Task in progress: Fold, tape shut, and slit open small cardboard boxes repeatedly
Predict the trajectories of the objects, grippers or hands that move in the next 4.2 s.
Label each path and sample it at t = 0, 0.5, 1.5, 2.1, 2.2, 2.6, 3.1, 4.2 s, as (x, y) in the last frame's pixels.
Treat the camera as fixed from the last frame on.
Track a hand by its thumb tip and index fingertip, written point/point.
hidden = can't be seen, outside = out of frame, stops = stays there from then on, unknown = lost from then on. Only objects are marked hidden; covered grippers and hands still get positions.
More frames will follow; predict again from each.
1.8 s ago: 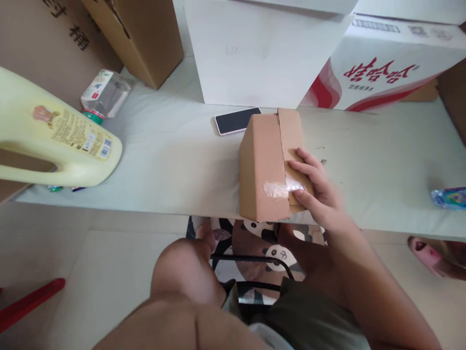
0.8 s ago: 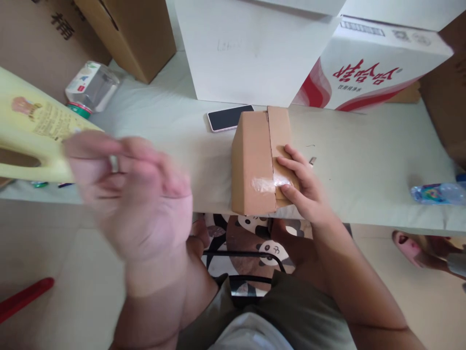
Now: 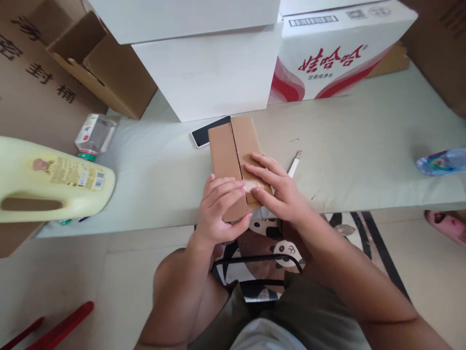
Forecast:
white utility knife: (293, 166) (291, 171) (300, 217) (279, 223) (278, 221) (272, 220) (276, 227) (338, 214)
left hand: (246, 211)/(251, 197) (244, 208)/(243, 197) (259, 204)/(251, 195) (262, 207)/(251, 197) (262, 207)/(250, 196) (264, 206)/(250, 196) (262, 204)/(251, 194) (253, 204)/(233, 185)
right hand: (251, 191)/(241, 168) (282, 181)/(285, 174) (291, 211)/(279, 216) (266, 215)/(263, 225) (265, 214)/(263, 225) (263, 213)/(258, 224) (266, 217)/(263, 230) (335, 214)/(316, 206)

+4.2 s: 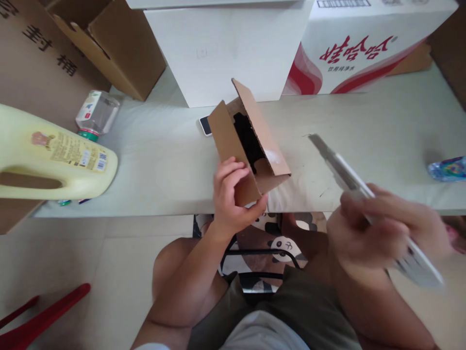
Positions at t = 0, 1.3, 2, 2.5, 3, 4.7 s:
small taped brown cardboard box: (248, 144) (260, 145) (257, 151) (257, 173) (238, 155) (440, 27)
white utility knife: (373, 207) hidden hidden hidden hidden (285, 156)
left hand: (267, 194)/(249, 172) (216, 162)/(214, 151) (201, 172)/(203, 179) unknown
right hand: (370, 206)/(343, 199) (281, 178)/(291, 168) (311, 165)/(309, 178) (330, 179)/(324, 188) (309, 168)/(310, 161) (422, 99)/(430, 96)

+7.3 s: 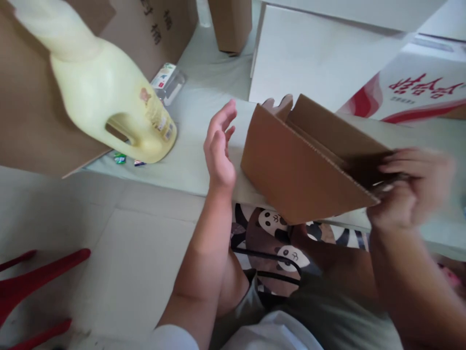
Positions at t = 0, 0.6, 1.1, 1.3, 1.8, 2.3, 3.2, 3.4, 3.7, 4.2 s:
small taped brown cardboard box: hidden (360, 169) (355, 170) (342, 172) (335, 174) (328, 175) (328, 175) (329, 175) (329, 175) (333, 174)
left hand: (217, 128)/(232, 113) (278, 140)/(267, 139) (281, 141)/(269, 124) (287, 142)/(279, 129) (280, 145)/(284, 139) (281, 146)/(285, 138) (277, 145)/(283, 138) (278, 145)/(284, 137) (276, 144)/(282, 138) (267, 141)/(272, 135)

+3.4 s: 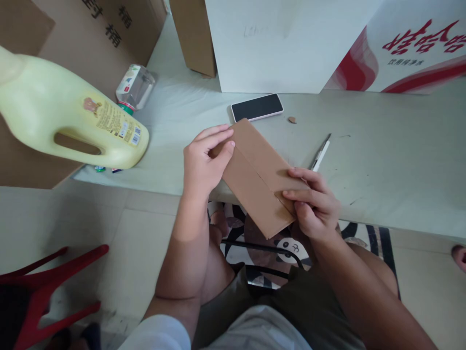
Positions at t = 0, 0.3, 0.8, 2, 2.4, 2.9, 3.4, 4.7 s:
small taped brown cardboard box: (259, 178) (259, 178) (259, 177) (263, 154) (307, 146) (308, 138) (297, 162) (274, 171)
left hand: (231, 142)/(237, 133) (229, 142)/(236, 134) (220, 139)/(226, 131) (197, 127)/(206, 125) unknown
right hand: (296, 199)/(282, 199) (297, 199)/(283, 197) (333, 191)/(329, 168) (319, 177)/(317, 171) (358, 181)/(406, 136) (342, 175)/(363, 132) (320, 180)/(323, 145) (314, 181)/(317, 177)

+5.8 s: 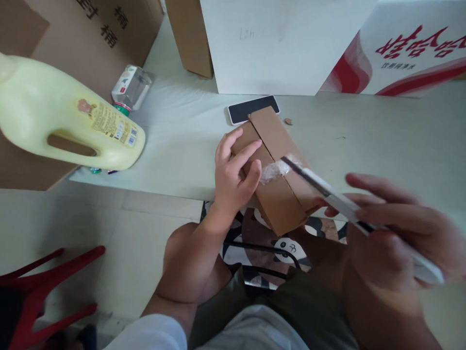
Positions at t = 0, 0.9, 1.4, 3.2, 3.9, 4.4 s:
white utility knife: (358, 217) (324, 216) (328, 216) (334, 161) (337, 164) (337, 164)
small taped brown cardboard box: (273, 172) (275, 171) (275, 172) (257, 152) (266, 150) (273, 150)
left hand: (260, 162)/(260, 143) (259, 161)/(261, 145) (260, 162)/(261, 144) (230, 153)/(232, 129) (221, 145)/(223, 149) (211, 139)/(228, 147)
right hand: (373, 228)/(346, 225) (317, 223)/(309, 229) (320, 222)/(313, 227) (309, 179)/(311, 172) (300, 190)/(305, 161) (299, 190)/(311, 166)

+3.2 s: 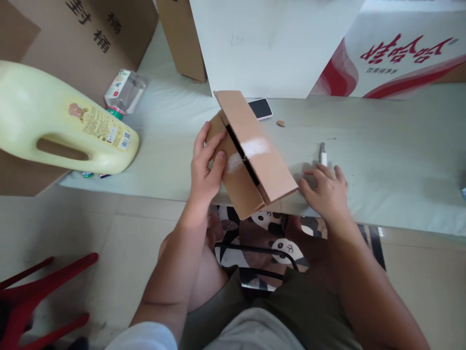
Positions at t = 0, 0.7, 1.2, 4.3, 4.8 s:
small taped brown cardboard box: (249, 154) (258, 152) (266, 152) (266, 150) (397, 82)
left hand: (223, 155)/(224, 132) (213, 148)/(216, 152) (203, 142)/(221, 150) (214, 158)/(219, 143) (229, 170)/(230, 164)
right hand: (302, 179)/(304, 173) (292, 190)/(297, 162) (292, 190)/(303, 167) unknown

